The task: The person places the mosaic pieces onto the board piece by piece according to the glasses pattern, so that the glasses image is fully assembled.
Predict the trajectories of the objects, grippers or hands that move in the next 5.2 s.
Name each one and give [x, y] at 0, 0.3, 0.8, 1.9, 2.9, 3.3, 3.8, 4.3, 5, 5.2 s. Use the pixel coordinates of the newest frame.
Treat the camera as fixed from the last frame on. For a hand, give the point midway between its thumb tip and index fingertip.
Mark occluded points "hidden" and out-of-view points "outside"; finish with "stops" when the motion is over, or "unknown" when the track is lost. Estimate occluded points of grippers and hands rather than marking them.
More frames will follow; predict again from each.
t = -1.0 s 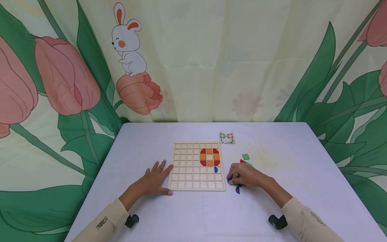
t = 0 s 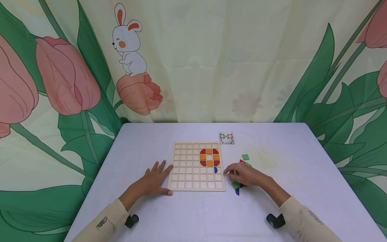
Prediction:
blue semicircle tile: [228, 173] [228, 173] [224, 175] [220, 177] [216, 177] stops
blue semicircle tile: [238, 192] [238, 192] [238, 192] [238, 192] [238, 192] [238, 192] [237, 191] [237, 189] [238, 184] [237, 182]
right hand: [229, 177] [227, 177] [222, 178] [222, 179] [224, 178] [236, 188] [240, 193] [238, 190] [239, 188] [238, 186]

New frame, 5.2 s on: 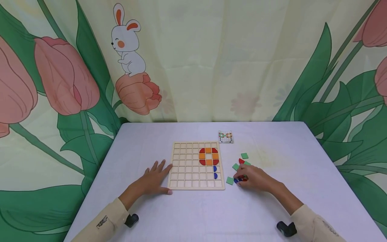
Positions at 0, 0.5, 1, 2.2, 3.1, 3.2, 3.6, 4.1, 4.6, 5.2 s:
blue semicircle tile: [236, 181] [236, 178] [235, 179] [236, 180] [236, 179] [237, 178] [237, 175] [236, 175] [233, 174] [218, 179]
right hand: [238, 185] [238, 182] [238, 182] [239, 182] [238, 183] [238, 182] [238, 179] [236, 179] [232, 179] [218, 181]

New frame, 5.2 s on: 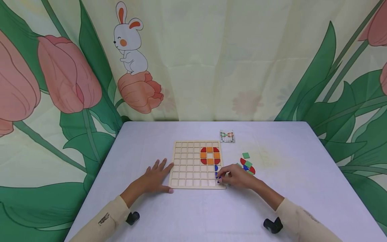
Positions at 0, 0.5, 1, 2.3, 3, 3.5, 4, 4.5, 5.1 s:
blue semicircle tile: [219, 178] [212, 180] [215, 181] [212, 181] stops
right hand: [219, 181] [211, 184] [212, 184] [215, 183] [215, 183] [223, 171] [244, 155] [247, 155] [250, 157]

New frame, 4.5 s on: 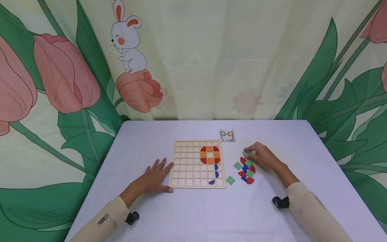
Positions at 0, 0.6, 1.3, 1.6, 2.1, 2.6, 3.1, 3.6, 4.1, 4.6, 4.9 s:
green square tile: [246, 154] [248, 155] [239, 153] [230, 152] [217, 149] [209, 150] [199, 154] stops
right hand: [247, 154] [250, 156] [240, 153] [231, 153] [219, 150] [209, 151] [200, 154] [197, 156] [198, 155] [220, 154] [239, 157]

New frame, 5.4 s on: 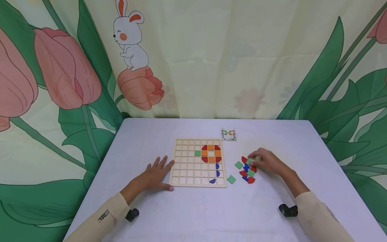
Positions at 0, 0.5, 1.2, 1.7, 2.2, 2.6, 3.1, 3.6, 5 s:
green square tile: [250, 162] [249, 163] [247, 156] [238, 153] [224, 152] [214, 152] [203, 151] [195, 152] [191, 153]
right hand: [251, 161] [251, 163] [249, 157] [239, 155] [227, 152] [217, 152] [206, 152] [197, 153] [193, 152]

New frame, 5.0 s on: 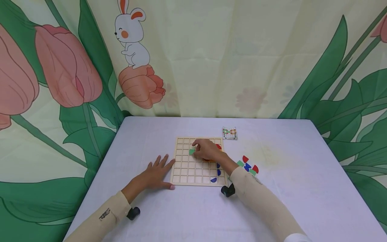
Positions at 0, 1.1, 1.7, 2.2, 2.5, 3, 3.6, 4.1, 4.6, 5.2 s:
red quarter-circle tile: [246, 159] [245, 158] [246, 157] [245, 155] [242, 154] [231, 152] [216, 149] [201, 144] [195, 143] [193, 146]
right hand: [194, 151] [243, 157] [246, 159] [244, 158] [240, 158] [231, 154] [216, 150] [201, 147] [194, 146] [193, 147]

